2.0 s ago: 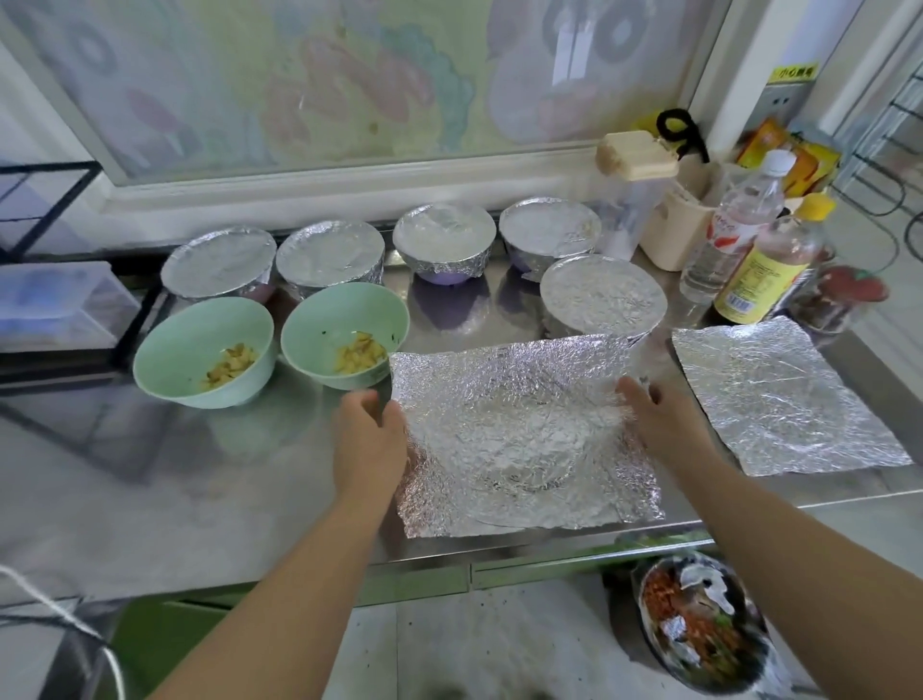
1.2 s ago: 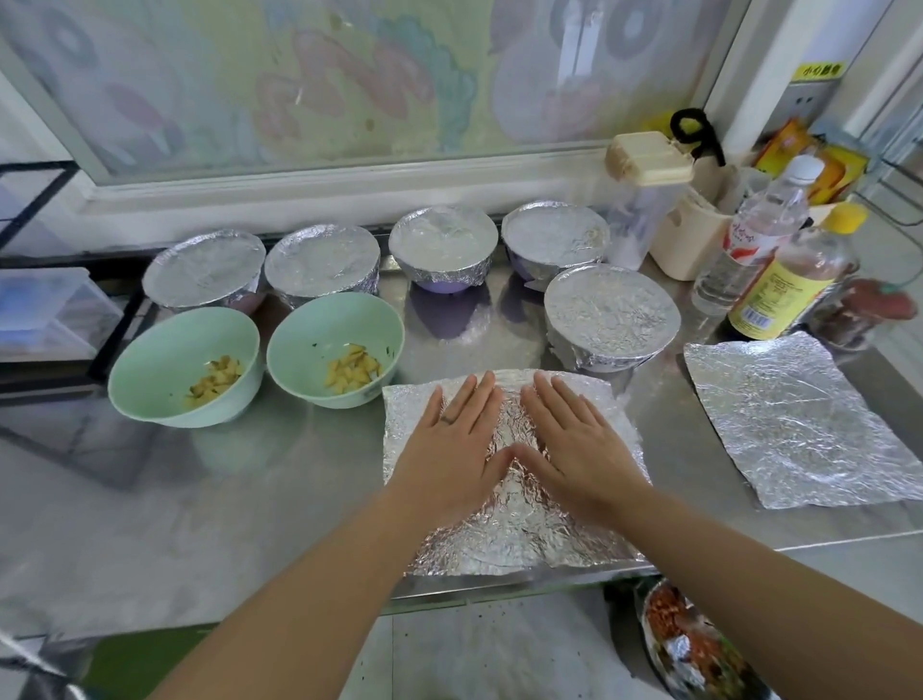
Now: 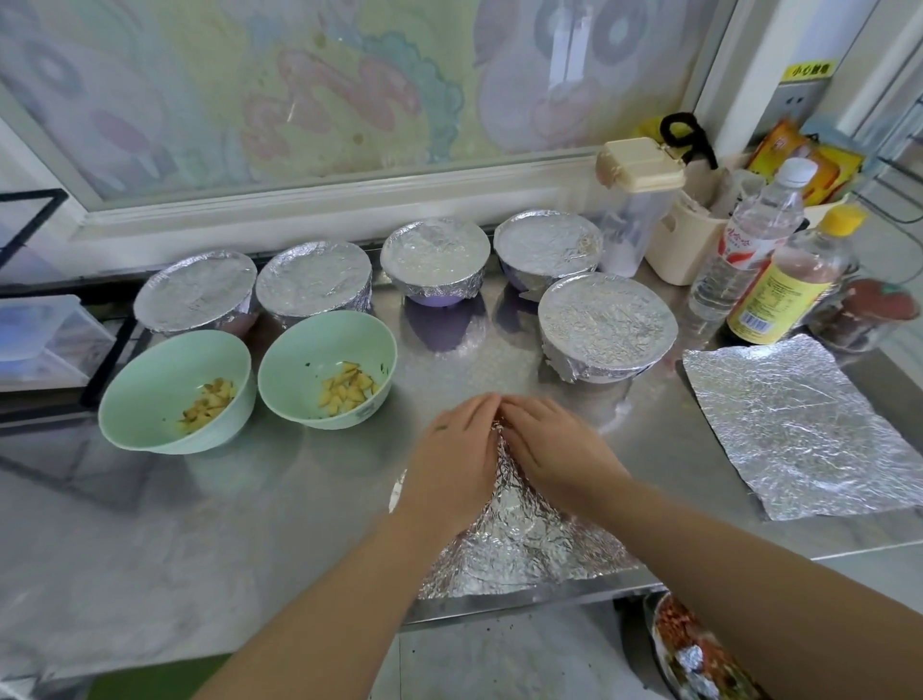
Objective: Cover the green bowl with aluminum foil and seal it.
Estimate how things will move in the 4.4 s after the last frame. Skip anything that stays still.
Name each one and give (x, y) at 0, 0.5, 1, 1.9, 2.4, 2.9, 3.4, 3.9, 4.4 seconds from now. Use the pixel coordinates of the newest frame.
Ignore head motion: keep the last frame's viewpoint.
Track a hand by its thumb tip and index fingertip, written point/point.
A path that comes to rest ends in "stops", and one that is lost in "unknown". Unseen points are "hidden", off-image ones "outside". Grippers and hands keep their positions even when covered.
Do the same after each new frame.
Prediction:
left hand: (493, 429)/(493, 395) (490, 430)/(486, 392) (535, 530)/(495, 415) (525, 611)/(527, 500) (505, 572)/(539, 543) (520, 581)/(531, 564) (509, 582)/(517, 580) (497, 571)/(509, 580) (469, 516)/(469, 519)
right hand: (505, 427)/(496, 401) (504, 434)/(499, 397) (512, 540)/(517, 410) (531, 570)/(522, 441) (585, 550)/(532, 493) (571, 555)/(528, 519) (567, 567)/(528, 542) (573, 573)/(518, 570) (581, 408)/(572, 399)

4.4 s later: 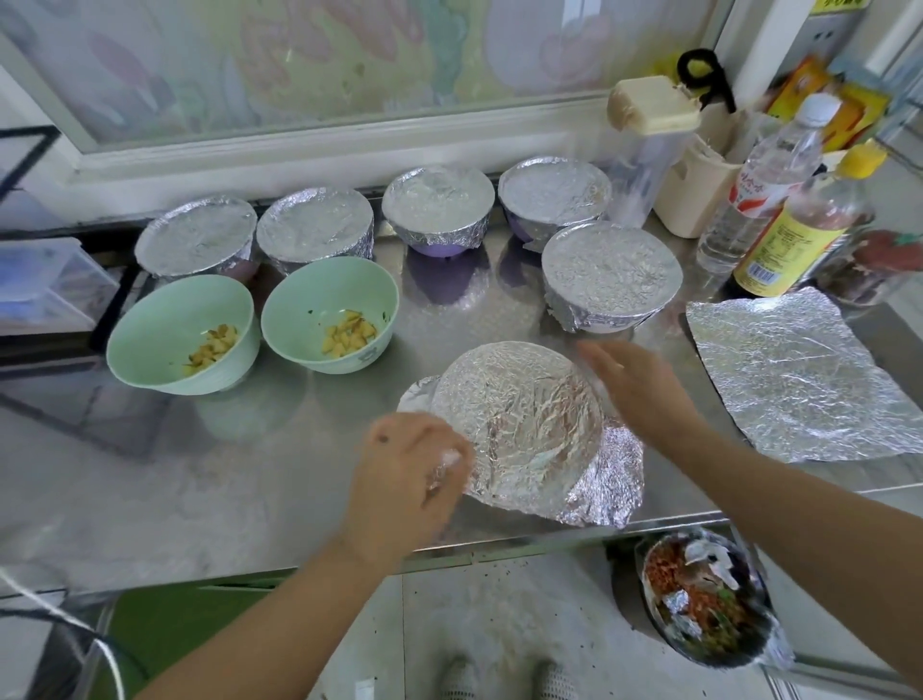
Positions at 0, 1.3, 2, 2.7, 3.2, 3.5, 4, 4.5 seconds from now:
crinkled aluminum foil sheet: (519, 427) (525, 443) (523, 445) (522, 446) (521, 455) (521, 453) (519, 448) (520, 445)
left hand: (468, 447)/(468, 451) (506, 372)/(506, 336) (520, 398)/(511, 356) (503, 354)/(509, 341) (513, 359)/(518, 354) (509, 359)/(515, 359) (462, 377)/(481, 355) (460, 371)/(478, 356)
right hand: (580, 350)/(572, 344) (536, 353)/(566, 358) (531, 390)/(536, 347) (546, 364)/(545, 351) (526, 360)/(527, 364) (530, 358)/(528, 364) (592, 401)/(576, 367) (587, 395)/(573, 369)

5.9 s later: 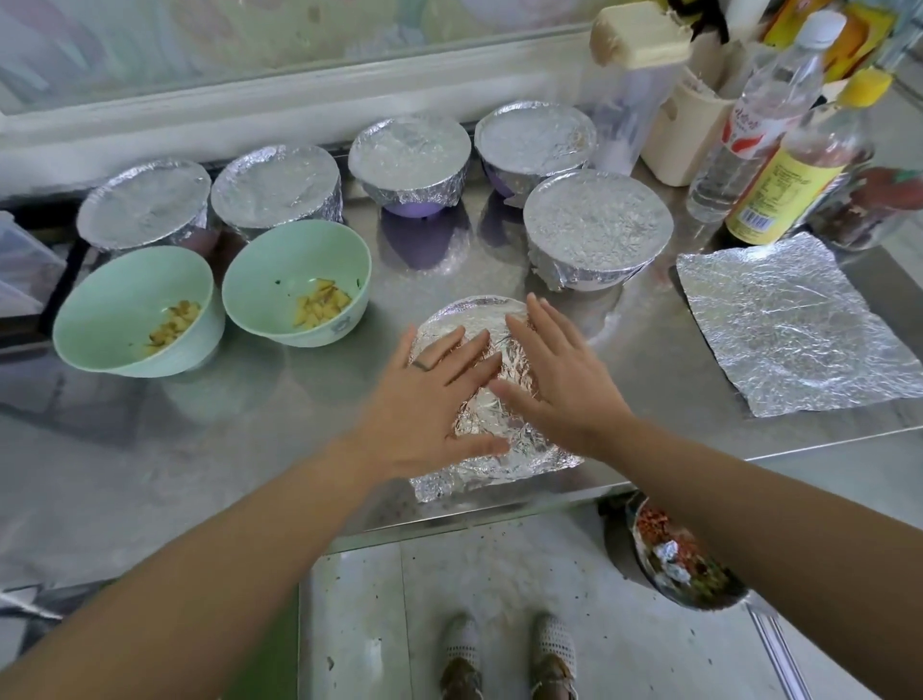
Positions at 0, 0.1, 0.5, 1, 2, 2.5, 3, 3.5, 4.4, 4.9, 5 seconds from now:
crinkled aluminum foil sheet: (493, 393) (494, 391) (494, 389) (496, 388) (483, 380) (484, 379) (485, 384) (492, 373) (490, 362) stops
left hand: (509, 441)/(496, 356) (508, 463)/(495, 359) (507, 465)/(493, 365) (508, 463)/(488, 363) (441, 377)/(408, 337) (388, 376)/(413, 358) (418, 406)/(396, 384) (404, 371)/(409, 344) (429, 385)/(400, 363) (420, 382)/(420, 361) (409, 388)/(404, 364)
right hand: (492, 381)/(511, 315) (486, 422)/(497, 328) (497, 464)/(492, 354) (497, 465)/(491, 352) (496, 378)/(527, 314) (491, 377)/(529, 307) (450, 337)/(467, 286) (482, 331)/(506, 292) (500, 310)/(501, 278) stops

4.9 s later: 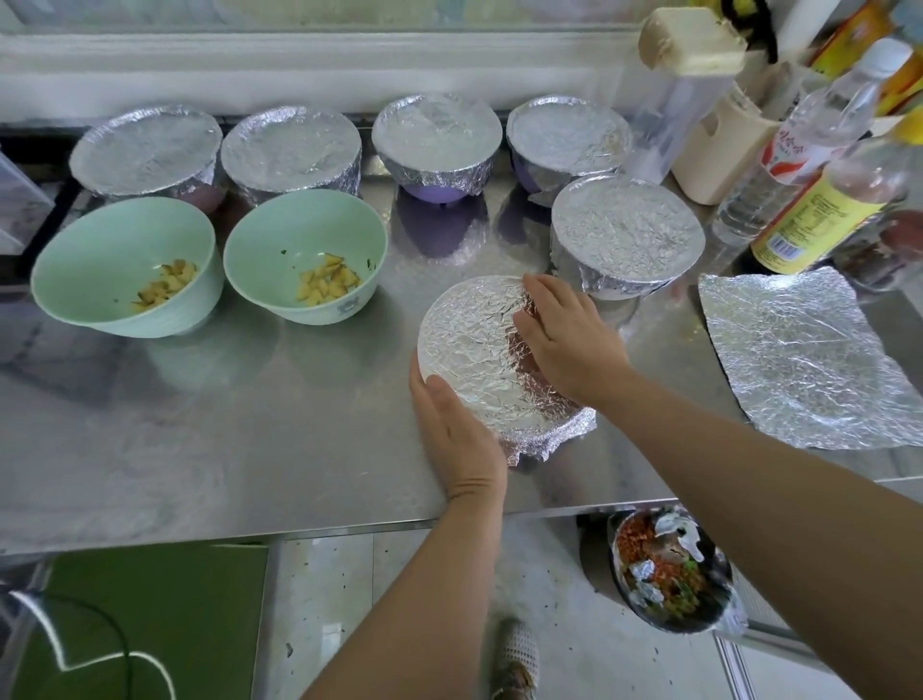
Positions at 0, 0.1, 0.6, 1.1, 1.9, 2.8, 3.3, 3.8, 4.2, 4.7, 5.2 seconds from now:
left hand: (428, 376)/(427, 353) (416, 381)/(411, 354) (504, 456)/(467, 427) (464, 445)/(474, 441) (453, 428)/(449, 407) (465, 447)/(441, 425) (493, 452)/(469, 433) (461, 438)/(458, 437) (473, 432)/(477, 432) (447, 408)/(474, 381) (393, 366)/(436, 394)
right hand: (518, 313)/(526, 277) (516, 314)/(528, 274) (484, 443)/(465, 420) (484, 438)/(466, 417) (475, 423)/(464, 414) (465, 443)/(478, 389) (437, 406)/(477, 275) (438, 408)/(478, 278) (438, 409)/(477, 280) (437, 408)/(478, 279) (424, 397)/(489, 278)

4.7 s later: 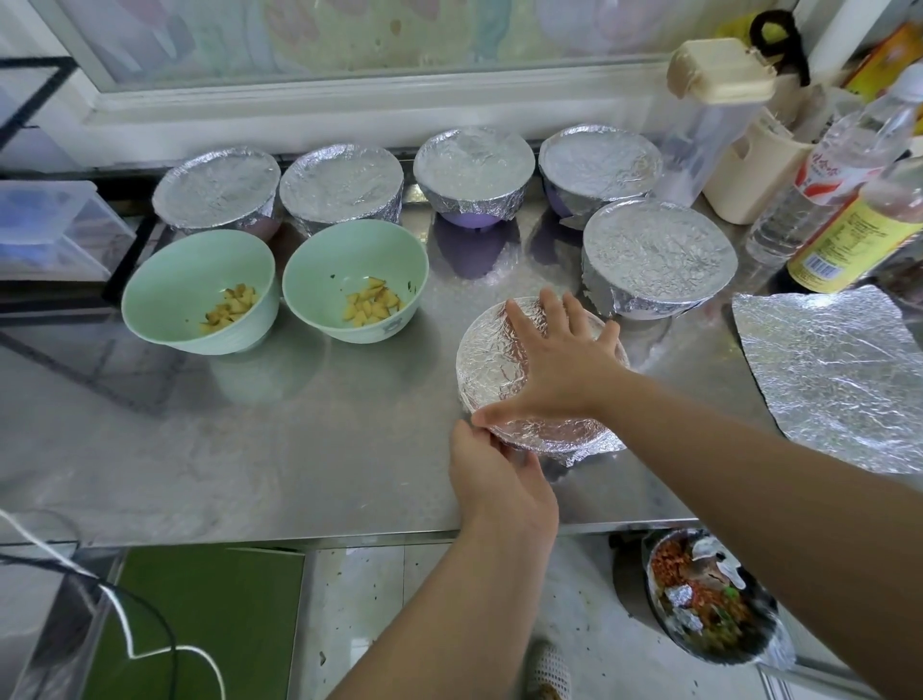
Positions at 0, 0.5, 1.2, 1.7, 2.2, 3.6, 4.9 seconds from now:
left hand: (484, 422)/(509, 397) (435, 382)/(473, 409) (452, 362)/(501, 357) (460, 427)/(455, 409) (530, 456)/(501, 429) (500, 436)/(493, 416) (428, 353)/(466, 371)
right hand: (474, 422)/(513, 300) (462, 412)/(523, 299) (456, 389)/(541, 298) (487, 397)/(534, 303) (511, 462)/(500, 358) (459, 404)/(473, 302) (453, 398)/(481, 299)

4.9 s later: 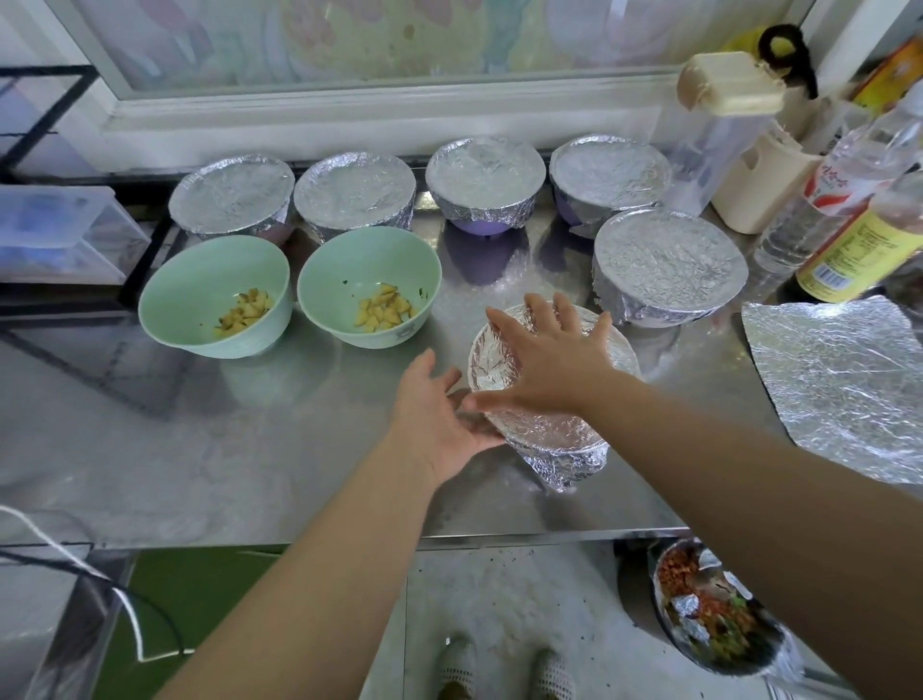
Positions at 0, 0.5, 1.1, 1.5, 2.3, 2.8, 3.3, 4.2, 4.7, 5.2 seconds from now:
left hand: (441, 359)/(478, 377) (513, 453)/(523, 424) (502, 432)/(517, 432) (494, 483)/(483, 454) (529, 476)/(511, 462) (501, 418)/(513, 421) (499, 421)/(520, 419) (522, 437)/(541, 421) stops
right hand: (466, 404)/(493, 306) (486, 422)/(520, 309) (479, 419)/(523, 310) (471, 406)/(539, 308) (470, 407)/(538, 310) (471, 409)/(538, 310) (569, 388)/(584, 356) (559, 486)/(582, 484) (581, 477)/(582, 473) (568, 464)/(587, 465)

